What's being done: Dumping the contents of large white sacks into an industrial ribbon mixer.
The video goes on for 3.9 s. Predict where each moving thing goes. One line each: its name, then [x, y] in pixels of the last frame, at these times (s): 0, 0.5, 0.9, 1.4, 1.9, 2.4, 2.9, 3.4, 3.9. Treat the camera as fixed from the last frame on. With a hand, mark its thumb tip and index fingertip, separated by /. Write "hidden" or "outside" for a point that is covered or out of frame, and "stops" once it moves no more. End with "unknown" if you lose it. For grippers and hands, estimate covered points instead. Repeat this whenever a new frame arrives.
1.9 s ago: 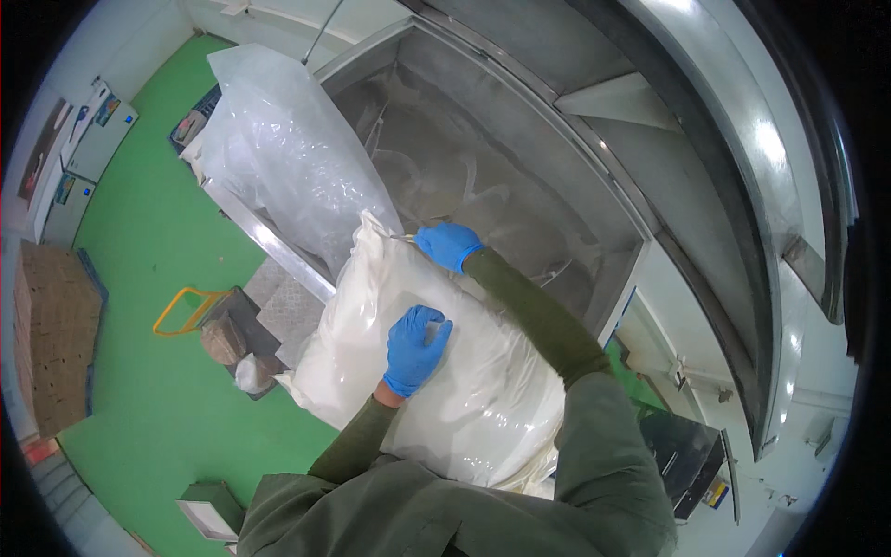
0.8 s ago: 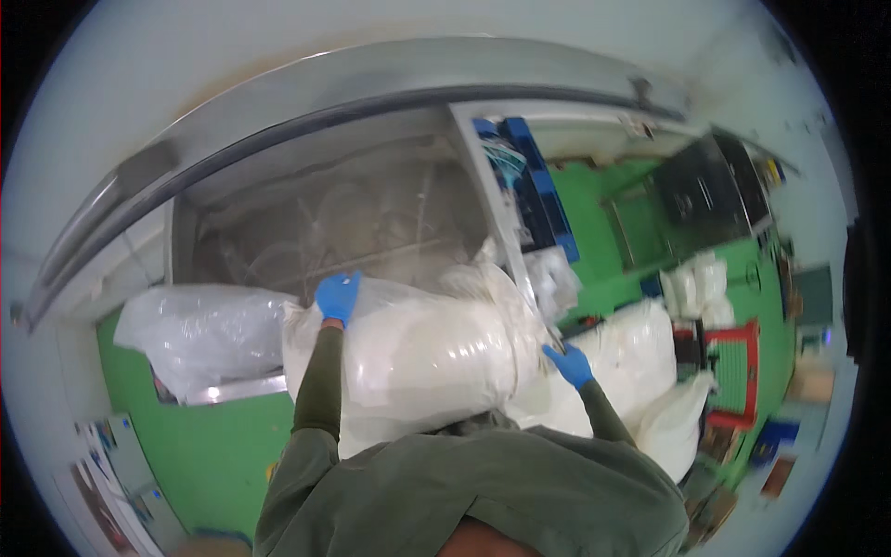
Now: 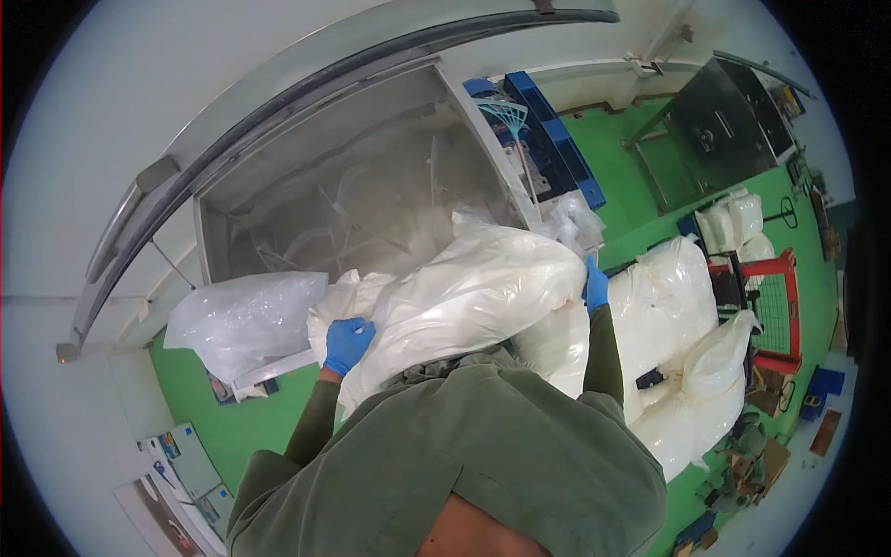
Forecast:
large white plastic sack: [452, 299] [453, 306] [451, 309] [447, 311] [419, 256] [410, 220] [417, 210] [408, 216] [424, 234]
small metal cutting knife: [594, 259] [594, 263] [624, 276] hidden hidden hidden [630, 212] [631, 211] [635, 233]
left hand: [370, 327]/[362, 336] [390, 299]/[381, 292] [331, 348]/[323, 344] [343, 393]/[340, 389] [267, 234]/[274, 237] [266, 197]/[264, 195] [221, 214]/[221, 210] [207, 224]/[208, 224] [225, 246]/[228, 245]
right hand: [584, 262]/[578, 268] [577, 268]/[581, 272] [608, 280]/[616, 294] [599, 292]/[600, 305] [576, 225]/[576, 237] [563, 231]/[561, 241] [609, 213]/[603, 211] [616, 206]/[612, 219] [620, 241]/[614, 251]

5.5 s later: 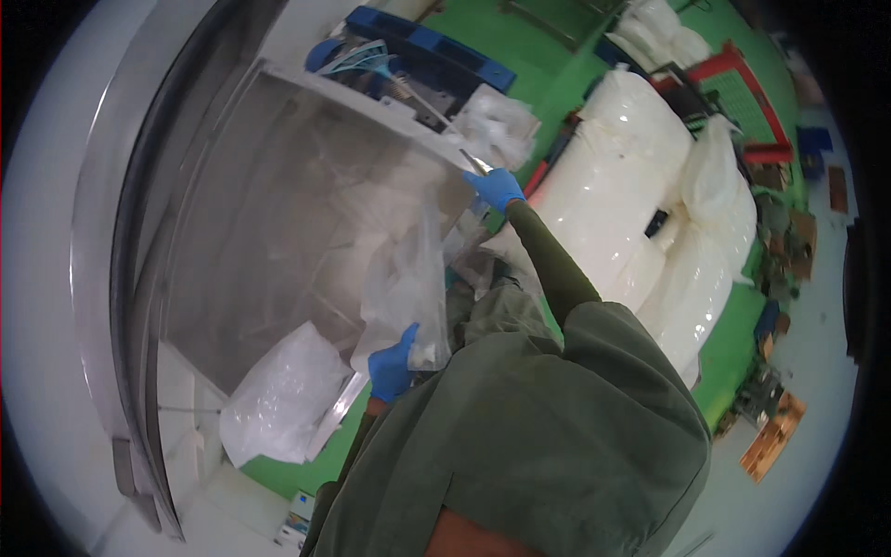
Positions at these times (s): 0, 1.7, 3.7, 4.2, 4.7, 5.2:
large white plastic sack: [406, 285] [398, 294] [283, 359] hidden hidden hidden
small metal cutting knife: [476, 164] hidden hidden [490, 211] [510, 260] [487, 250]
left hand: [414, 353]/[413, 326] [350, 447]/[343, 441] [302, 350]/[298, 343] [489, 216]/[497, 228] [512, 255]/[509, 268] [485, 249]/[478, 252]
right hand: [466, 179]/[474, 177] [532, 138]/[534, 140] [330, 270]/[344, 259] [483, 236]/[482, 238] [621, 345]/[608, 358] [628, 350]/[609, 357]

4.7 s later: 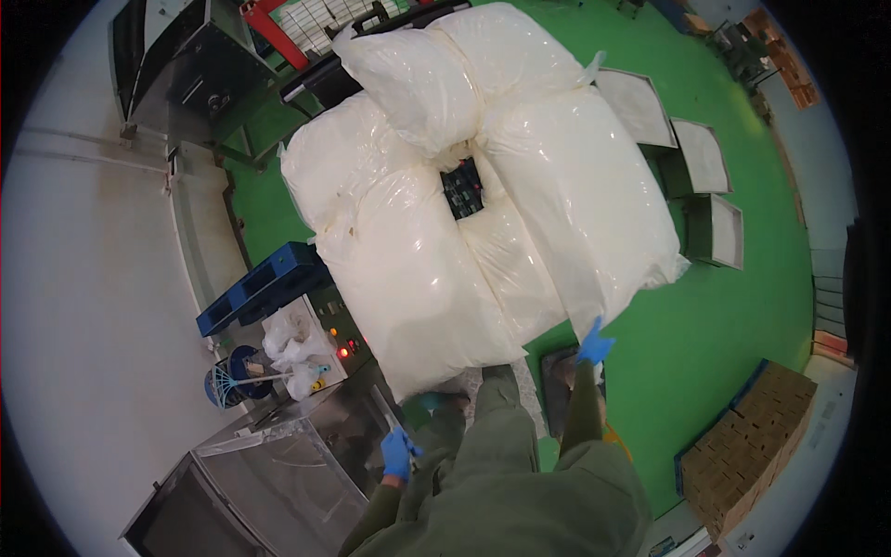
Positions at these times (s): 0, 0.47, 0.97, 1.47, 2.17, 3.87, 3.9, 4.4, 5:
large white plastic sack: [585, 202] [599, 206] [561, 354] [490, 315] [463, 284] outside outside [346, 548] outside
small metal cutting knife: [400, 433] [384, 440] [369, 446] hidden hidden hidden hidden outside outside
left hand: [398, 427]/[405, 438] [406, 408]/[406, 414] [372, 445]/[379, 457] [409, 380]/[420, 375] [398, 356]/[397, 360] outside outside outside outside
right hand: [592, 318]/[600, 333] [609, 302]/[607, 319] [545, 330]/[542, 328] [406, 338]/[399, 339] [566, 176]/[569, 178] [292, 440]/[289, 432] [292, 445]/[288, 437] [292, 448]/[291, 433] outside

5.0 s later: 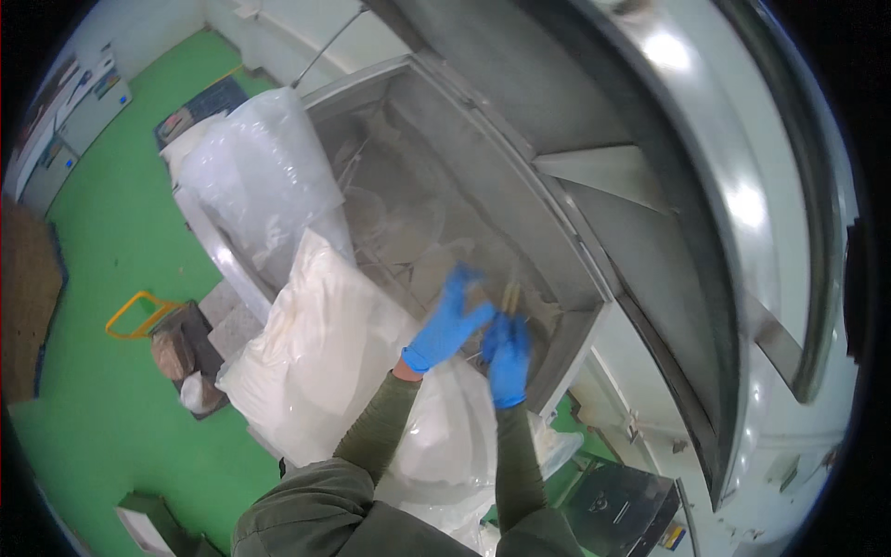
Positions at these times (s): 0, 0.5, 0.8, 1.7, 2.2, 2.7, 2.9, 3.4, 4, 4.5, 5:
large white plastic sack: [376, 390] [376, 390] [376, 390] [422, 410] [402, 421] [395, 446] [400, 441] [384, 431] [470, 446] [519, 391] [520, 390]
small metal cutting knife: [510, 301] [379, 282] [416, 313] [508, 388] [512, 495] [490, 512] [481, 519] [488, 519] [560, 488] [562, 502] [550, 514]
left hand: [471, 300]/[466, 277] [326, 267]/[347, 245] [384, 257]/[404, 256] [443, 318]/[426, 316] [439, 351]/[426, 348] [385, 445]/[359, 444] [307, 330]/[295, 311] [270, 329]/[287, 331] [352, 250]/[371, 251] [415, 135]/[409, 134] [462, 101]/[462, 89]
right hand: [502, 319]/[493, 323] [396, 279]/[415, 287] [530, 405]/[539, 401] [516, 388]/[526, 393] [513, 504]/[518, 515] [459, 515]/[456, 519] [468, 519]/[458, 523] [473, 519]/[465, 526] [542, 483]/[539, 490] [541, 502]/[537, 505] [538, 504]/[532, 508]

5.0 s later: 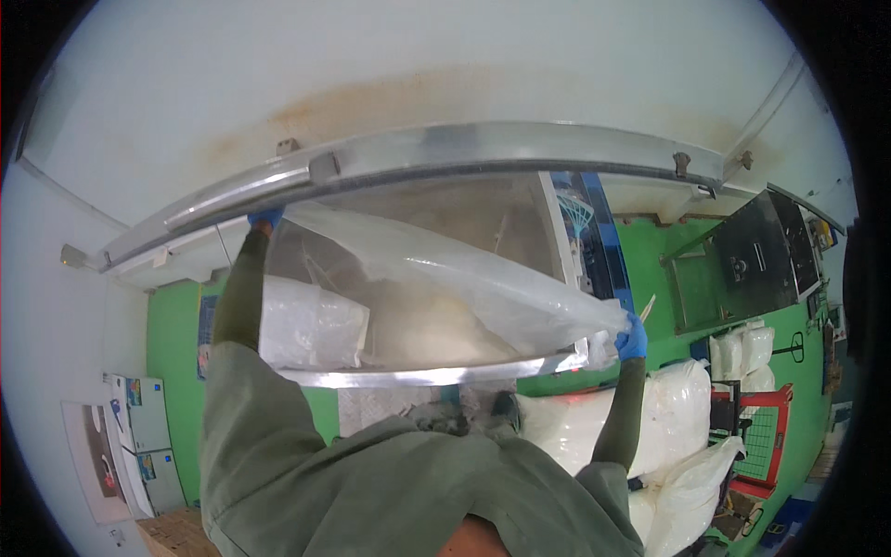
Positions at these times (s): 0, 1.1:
large white plastic sack: [452, 278] [478, 378]
small metal cutting knife: [646, 311] [612, 363]
left hand: [277, 189]/[272, 181] [335, 394]/[334, 393]
right hand: [628, 314]/[628, 321] [602, 373]/[616, 375]

